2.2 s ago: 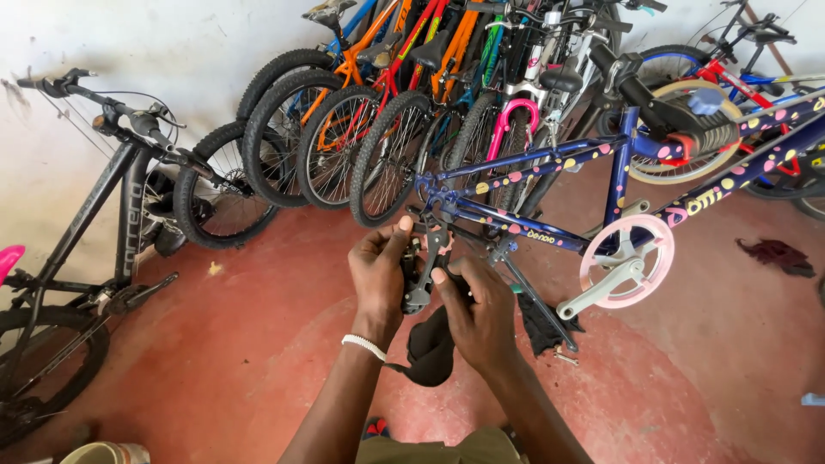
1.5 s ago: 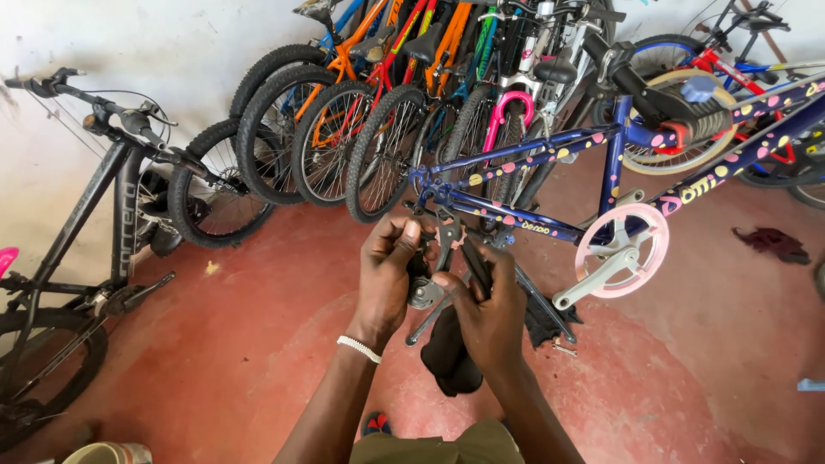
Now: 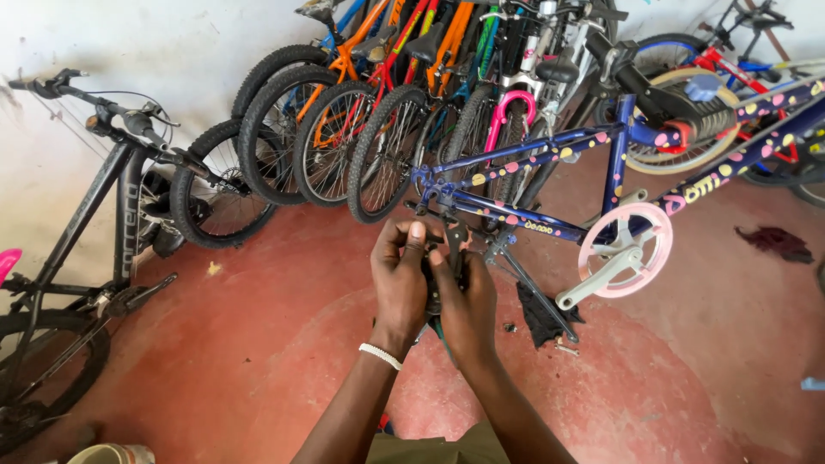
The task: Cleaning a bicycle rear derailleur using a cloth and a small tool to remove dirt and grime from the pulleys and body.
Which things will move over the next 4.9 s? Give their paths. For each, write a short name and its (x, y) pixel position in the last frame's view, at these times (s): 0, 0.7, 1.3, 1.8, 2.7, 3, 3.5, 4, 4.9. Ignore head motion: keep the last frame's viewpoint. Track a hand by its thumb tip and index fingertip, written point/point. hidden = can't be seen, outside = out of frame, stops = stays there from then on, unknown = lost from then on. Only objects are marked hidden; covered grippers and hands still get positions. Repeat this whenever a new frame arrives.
black rear derailleur: (443, 258) (444, 255) (441, 273) (442, 286) (427, 257) (436, 265) (435, 264) (441, 259) (431, 272)
black cloth: (434, 322) (423, 351) (412, 341) (439, 331) (443, 319) (430, 336) (455, 318) (428, 325) (446, 321)
green-handled T-wrench: (437, 329) (441, 335) (449, 335) (468, 319) (478, 329) (479, 334) (486, 327) (458, 334) (470, 325)
left hand: (415, 218)/(433, 229) (407, 213)/(418, 234) (426, 237)/(438, 240) (443, 244)/(444, 269) (436, 252)/(420, 223) (442, 255)/(431, 243) (450, 260)/(444, 242) (447, 244)/(446, 236) (401, 238)/(412, 236)
right hand: (434, 253)/(443, 274) (459, 239)/(473, 244) (429, 255)/(451, 283) (486, 226)/(481, 243) (482, 247)/(473, 247) (471, 255)/(462, 255) (450, 253)/(457, 249) (457, 243)/(454, 243) (455, 251)/(457, 252)

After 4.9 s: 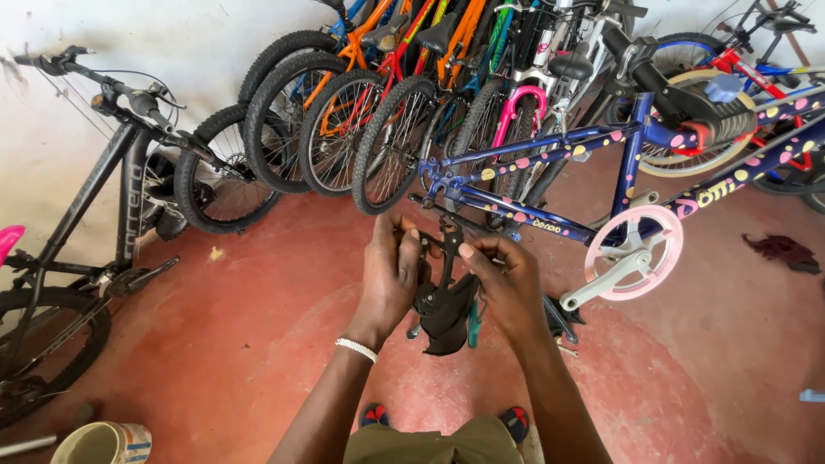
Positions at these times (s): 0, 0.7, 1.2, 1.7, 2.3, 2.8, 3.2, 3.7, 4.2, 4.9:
black rear derailleur: (437, 267) (441, 267) (439, 285) (435, 291) (460, 298) (434, 291) (444, 289) (431, 293) (433, 290) (419, 291)
black cloth: (450, 317) (431, 324) (462, 319) (439, 343) (439, 344) (460, 331) (407, 365) (433, 348) (434, 336) (441, 327)
green-handled T-wrench: (474, 322) (471, 323) (497, 336) (487, 353) (485, 339) (470, 344) (457, 348) (458, 365) hidden hidden
left hand: (407, 230)/(419, 228) (436, 238)/(435, 241) (433, 243)/(430, 249) (418, 238)/(418, 248) (439, 253)/(438, 265) (409, 250)/(412, 237) (429, 240)/(442, 249) (407, 239)/(404, 247) (421, 237)/(421, 245) (394, 245)/(400, 259)
right hand: (463, 246)/(464, 247) (470, 244)/(467, 241) (473, 255)/(474, 257) (462, 267)/(462, 274) (489, 246)/(487, 255) (462, 263)/(461, 271) (460, 254)/(458, 264) (435, 267)/(440, 271) (460, 266)/(467, 264) (437, 270)/(440, 274)

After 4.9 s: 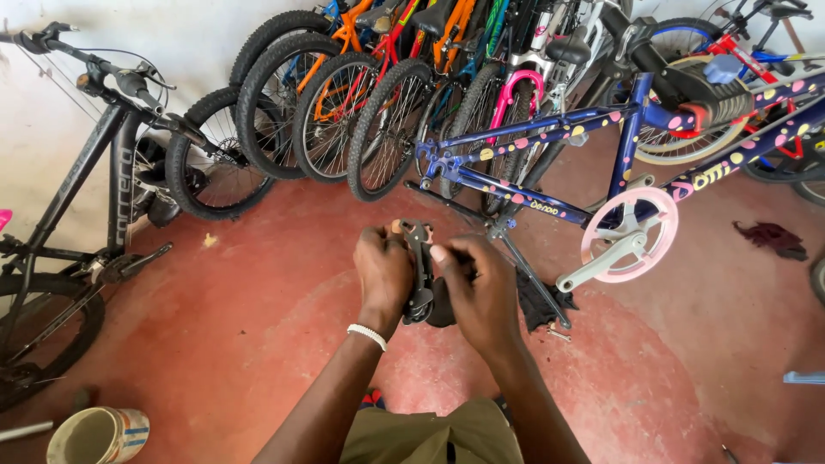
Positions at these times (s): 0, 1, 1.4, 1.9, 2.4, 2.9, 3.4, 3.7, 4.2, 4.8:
black rear derailleur: (418, 271) (459, 309) (429, 229) (442, 199) (436, 186) (428, 192) (435, 203) (439, 201) (443, 205) (465, 217)
black cloth: (441, 303) (488, 255) (485, 266) (445, 275) (449, 288) (438, 297) (422, 307) (430, 302) (428, 313) (450, 307)
green-handled T-wrench: hidden hidden (505, 290) (470, 284) hidden hidden hidden hidden hidden hidden
left hand: (393, 225)/(399, 239) (437, 250)/(439, 262) (402, 197)/(421, 210) (421, 171)/(415, 165) (407, 160)/(413, 139) (403, 167)/(415, 143) (419, 199)/(442, 149) (438, 193)/(452, 147) (448, 203)/(461, 166) (472, 236)/(473, 183)
right hand: (438, 246)/(440, 250) (525, 210)/(525, 211) (501, 196)/(505, 200) (488, 203)/(486, 202) (461, 214)/(452, 200) (466, 225)/(461, 218) (451, 221)/(450, 210) (446, 222)/(447, 207) (439, 230)/(433, 225) (472, 223)/(469, 206)

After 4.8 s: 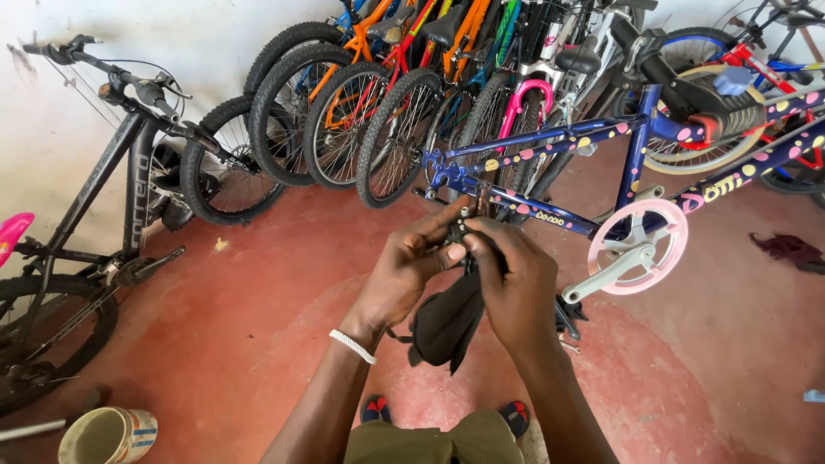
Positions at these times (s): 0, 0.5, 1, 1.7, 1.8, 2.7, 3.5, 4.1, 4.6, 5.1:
black rear derailleur: (464, 229) (479, 236) (450, 246) (468, 268) (471, 266) (474, 257) (473, 260) (452, 282) (420, 253) (421, 253)
black cloth: (447, 318) (440, 313) (431, 336) (478, 317) (472, 319) (453, 325) (490, 286) (449, 326) (437, 306) (436, 290)
green-handled T-wrench: hidden (455, 332) (449, 338) (497, 311) (500, 322) (484, 322) (513, 309) (491, 287) (443, 222) (488, 230)
left hand: (471, 249)/(473, 196) (494, 267)/(468, 190) (498, 272)/(453, 183) (450, 221)/(466, 213) (456, 223)/(469, 212) (458, 218)/(467, 199) (467, 217)/(473, 226) (500, 270)/(491, 269) (444, 219)/(435, 228) (458, 221)/(444, 231)
right hand: (470, 236)/(468, 218) (497, 241)/(497, 229) (503, 240)/(500, 234) (513, 238)/(501, 220) (502, 232)/(494, 214) (486, 236)/(488, 230) (537, 184)/(524, 202) (525, 164)/(508, 177) (460, 230)/(444, 244) (476, 228)/(465, 239)

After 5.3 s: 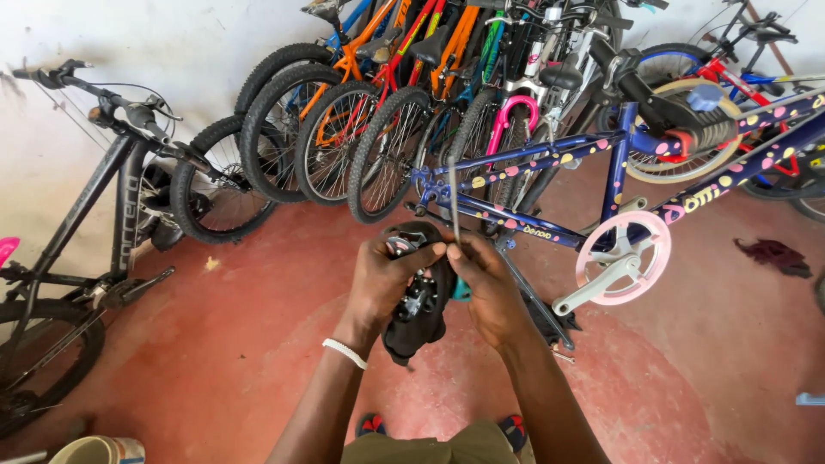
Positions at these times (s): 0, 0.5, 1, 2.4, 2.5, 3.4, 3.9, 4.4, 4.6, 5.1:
black rear derailleur: (411, 275) (409, 271) (420, 274) (420, 289) (422, 293) (424, 271) (422, 281) (426, 277) (420, 264) (419, 281)
black cloth: (419, 309) (435, 307) (456, 286) (436, 315) (442, 312) (439, 306) (439, 313) (429, 303) (447, 290) (439, 315)
green-handled T-wrench: (458, 245) (483, 244) (497, 230) (474, 210) (453, 214) (502, 210) (442, 208) (498, 191) (526, 199) (435, 206)
left hand: (452, 245)/(438, 248) (362, 201)/(407, 230) (399, 244)/(412, 230) (426, 249)/(431, 237) (424, 252)/(432, 245) (415, 248)/(423, 221) (423, 252)/(433, 237) (439, 250)/(436, 226) (417, 238)/(418, 215) (424, 250)/(417, 214)
right hand: (452, 247)/(440, 232) (466, 247)/(462, 248) (479, 225)/(471, 228) (461, 216)/(457, 247) (438, 225)/(435, 237) (482, 219)/(466, 230) (436, 228)/(442, 226) (479, 201)/(473, 209) (494, 202)/(495, 198) (427, 223)/(431, 229)

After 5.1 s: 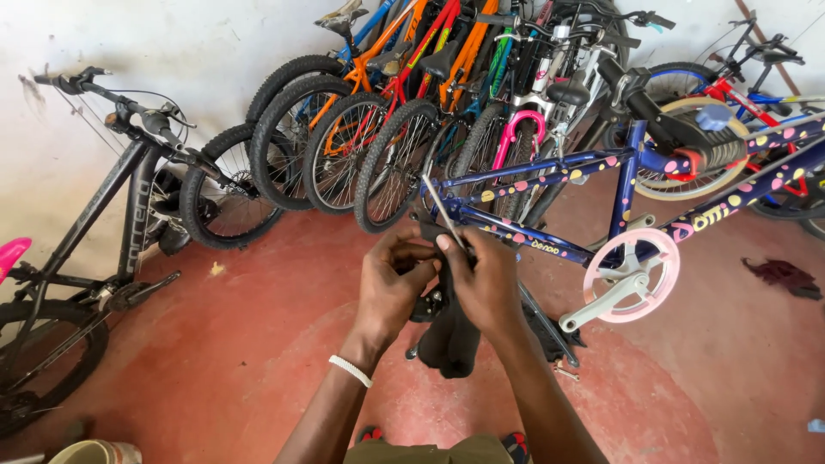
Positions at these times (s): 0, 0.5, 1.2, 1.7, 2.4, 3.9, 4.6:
black rear derailleur: (429, 294) (429, 296) (428, 298) (406, 255) (414, 247) (398, 241) (385, 254)
black cloth: (450, 329) (437, 318) (443, 330) (429, 344) (418, 351) (403, 327) (382, 379)
green-handled T-wrench: (447, 219) (488, 214) (504, 219) (459, 238) (466, 238) (439, 209) (424, 241)
left hand: (435, 263)/(429, 227) (439, 268)/(439, 249) (424, 271)/(430, 255) (396, 235)/(406, 236) (393, 228)/(405, 228) (389, 200)/(409, 204) (346, 211)/(372, 213)
right hand: (439, 236)/(443, 243) (470, 228)/(477, 257) (487, 231)/(483, 250) (445, 257)/(436, 255) (444, 259)/(437, 275) (390, 193)/(408, 211) (379, 267)/(378, 304)

